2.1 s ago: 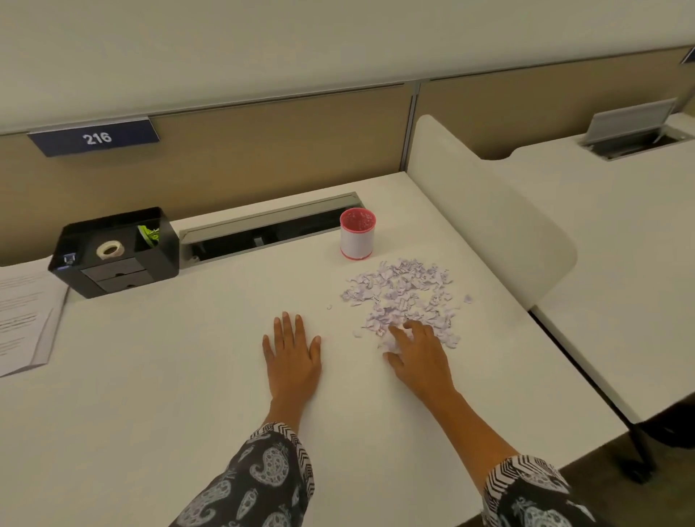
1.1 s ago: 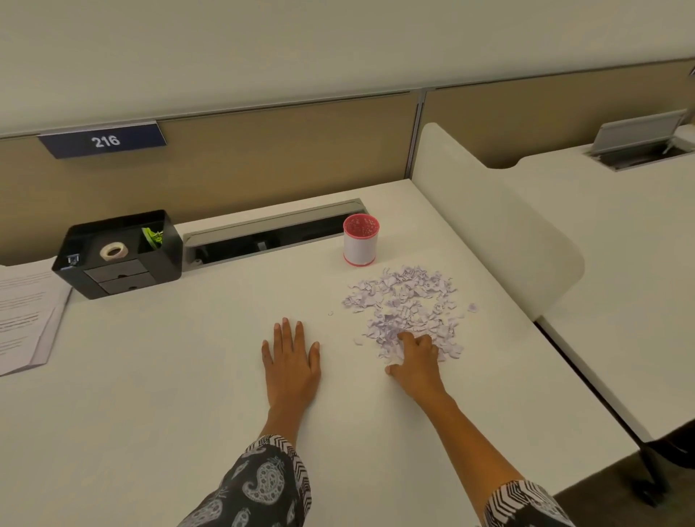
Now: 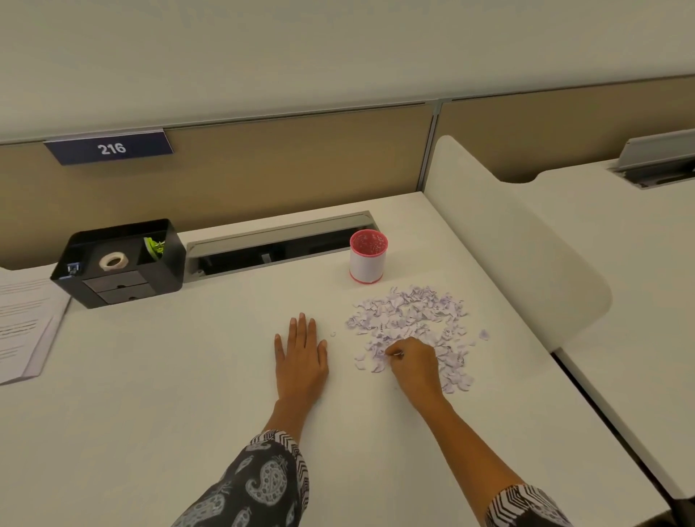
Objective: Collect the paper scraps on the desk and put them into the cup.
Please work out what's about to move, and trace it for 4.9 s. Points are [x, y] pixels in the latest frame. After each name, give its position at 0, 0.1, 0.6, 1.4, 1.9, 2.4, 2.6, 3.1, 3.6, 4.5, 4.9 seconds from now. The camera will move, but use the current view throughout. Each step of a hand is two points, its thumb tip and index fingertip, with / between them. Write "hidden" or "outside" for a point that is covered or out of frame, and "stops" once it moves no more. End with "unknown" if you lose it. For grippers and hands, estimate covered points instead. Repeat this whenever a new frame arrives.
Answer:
bunch of paper scraps: [395, 354] [398, 348] [388, 266] hidden hidden hidden hidden hidden hidden hidden hidden
bunch of paper scraps: hidden hidden hidden hidden hidden hidden hidden hidden [381, 341] [375, 239] [364, 235]
right hand: [392, 356]/[388, 353] [393, 349]/[390, 344] [382, 259]/[380, 255] [363, 239]/[366, 232] [336, 337]/[328, 329] [388, 358]/[378, 344] [389, 363]/[394, 336] [375, 363]/[389, 334] [386, 347]/[379, 339] [373, 231]/[377, 226] [361, 230]/[368, 223]

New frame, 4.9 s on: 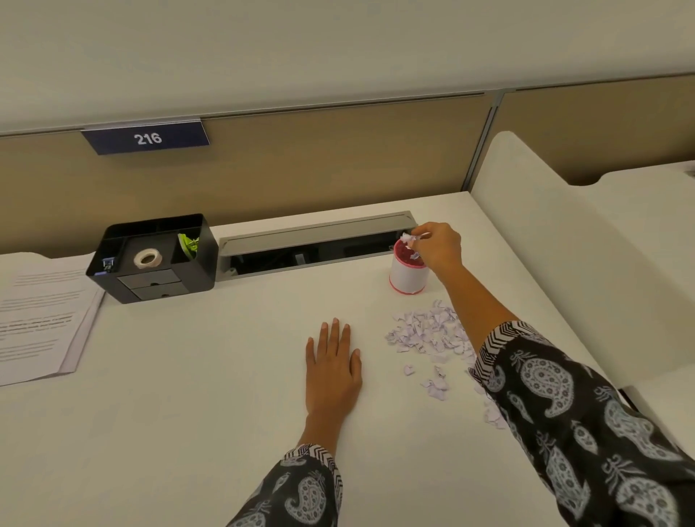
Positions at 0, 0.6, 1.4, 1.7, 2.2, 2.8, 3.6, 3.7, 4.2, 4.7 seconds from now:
pile of paper scraps: [434, 335] [434, 335] [434, 335] [434, 335] [465, 346] [467, 346] [469, 335] stops
bunch of paper scraps: hidden hidden hidden hidden hidden hidden [443, 371] [440, 370] [426, 294] [419, 245]
left hand: [353, 351]/[344, 323] [354, 353]/[344, 323] [400, 372]/[385, 340] [420, 378]/[405, 347] [446, 388]/[426, 350] [441, 380]/[433, 349] [439, 370]/[436, 363] [429, 368]/[429, 364] [419, 294]/[415, 290] [411, 238]/[406, 238]
right hand: [409, 238]/[415, 230] [436, 265]/[431, 260] [458, 368]/[454, 353] [535, 381]/[538, 353] [495, 386]/[525, 361] [466, 389]/[488, 356] [460, 377]/[456, 365] stops

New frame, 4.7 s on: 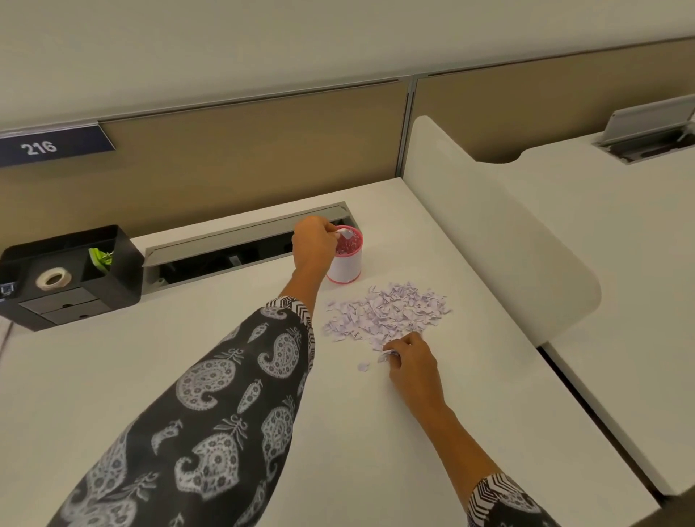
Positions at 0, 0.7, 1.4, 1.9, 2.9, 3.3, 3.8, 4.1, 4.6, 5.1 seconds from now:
bunch of paper scraps: [389, 353] [387, 353] [386, 313] [349, 234] hidden hidden hidden hidden hidden hidden
bunch of paper scraps: hidden hidden hidden hidden hidden hidden [350, 305] [344, 249] [337, 237] hidden
left hand: [335, 228]/[332, 228] [308, 259]/[314, 242] [303, 333]/[291, 309] stops
right hand: [396, 354]/[388, 349] [396, 353]/[389, 351] [386, 318]/[380, 311] [344, 234]/[351, 230] [313, 334]/[311, 306] [342, 341]/[325, 333] [348, 302]/[345, 298] [348, 250]/[346, 245] [336, 230]/[338, 219] [342, 251]/[339, 244]

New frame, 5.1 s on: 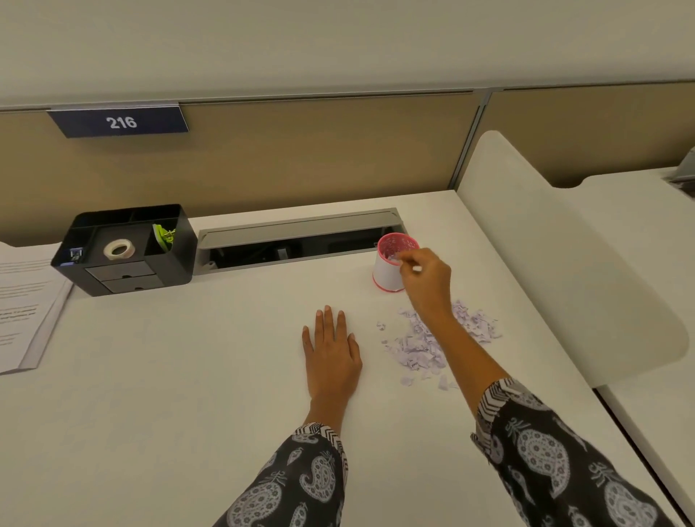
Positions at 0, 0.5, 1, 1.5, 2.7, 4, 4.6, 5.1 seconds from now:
pile of paper scraps: [429, 340] [429, 340] [456, 328] [445, 324] stops
bunch of paper scraps: hidden hidden [421, 351] [435, 338] [409, 240] hidden hidden hidden
left hand: [349, 335]/[338, 311] [349, 335]/[337, 311] [350, 336]/[339, 311] [350, 336]/[339, 311] [348, 335]/[337, 313] [381, 362]/[360, 328] [362, 351]/[350, 321] [361, 350]/[349, 322]
right hand: [402, 260]/[399, 252] [380, 357]/[377, 341] [415, 354]/[419, 334] [430, 338]/[426, 334] [415, 236]/[412, 226] [439, 376]/[438, 360] [407, 359]/[411, 326] [424, 368]/[408, 352]

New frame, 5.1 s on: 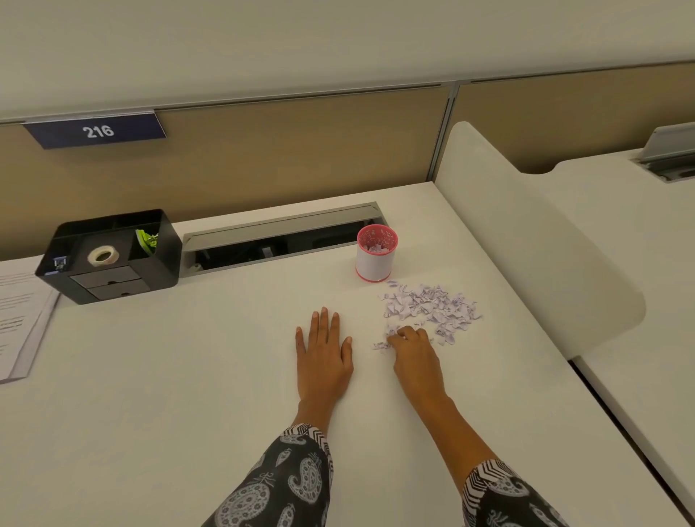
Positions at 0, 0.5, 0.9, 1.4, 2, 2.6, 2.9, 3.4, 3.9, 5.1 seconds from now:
bunch of paper scraps: [393, 335] [402, 305] [383, 238] hidden hidden hidden hidden hidden hidden hidden
bunch of paper scraps: hidden hidden hidden hidden [383, 341] [387, 337] [383, 337] [379, 283] [378, 239] hidden
bunch of paper scraps: hidden hidden hidden hidden [405, 346] [402, 341] hidden hidden hidden [390, 242]
left hand: [345, 338]/[333, 312] [345, 338]/[334, 312] [346, 338]/[335, 313] [344, 338]/[332, 313] [373, 351]/[359, 334] [389, 339]/[389, 327] [384, 333]/[386, 332] [379, 280]/[380, 277] [376, 232]/[371, 228] [346, 319]/[340, 297]
right hand: [407, 351]/[392, 338] [401, 306]/[400, 296] [380, 232]/[388, 228] [401, 227]/[399, 225] [429, 355]/[430, 342] [410, 352]/[393, 335] [415, 355]/[404, 345] [412, 365]/[409, 354] [413, 387]/[409, 365] [392, 237]/[394, 235]

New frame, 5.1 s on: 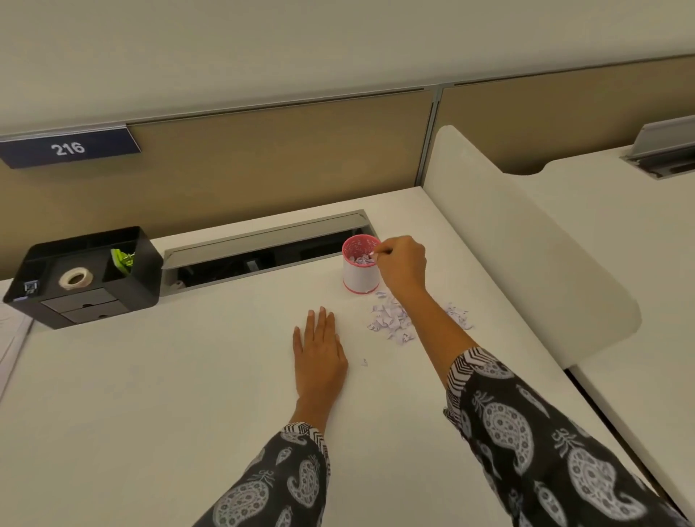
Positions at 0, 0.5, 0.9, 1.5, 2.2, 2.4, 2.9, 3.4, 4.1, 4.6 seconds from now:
pile of paper scraps: [396, 319] [396, 319] [396, 319] [396, 319] [396, 319] [396, 319] [396, 319] [396, 319] [411, 318] [424, 323]
bunch of paper scraps: hidden hidden hidden hidden [406, 342] [412, 342] [370, 253] hidden hidden hidden
left hand: [332, 335]/[326, 312] [332, 335]/[323, 311] [331, 335]/[323, 312] [331, 334]/[323, 310] [337, 336]/[326, 311] [337, 335]/[326, 310] [338, 334]/[326, 312] [338, 334]/[325, 310] [386, 332]/[372, 302] [385, 322]/[385, 318]
right hand: [376, 249]/[378, 246] [371, 226]/[371, 224] [361, 330]/[353, 327] [420, 346]/[416, 335] [420, 373]/[406, 355] [417, 344]/[410, 340] [375, 249]/[374, 243] [379, 237]/[370, 232] [383, 315]/[375, 304] [401, 317]/[394, 315]

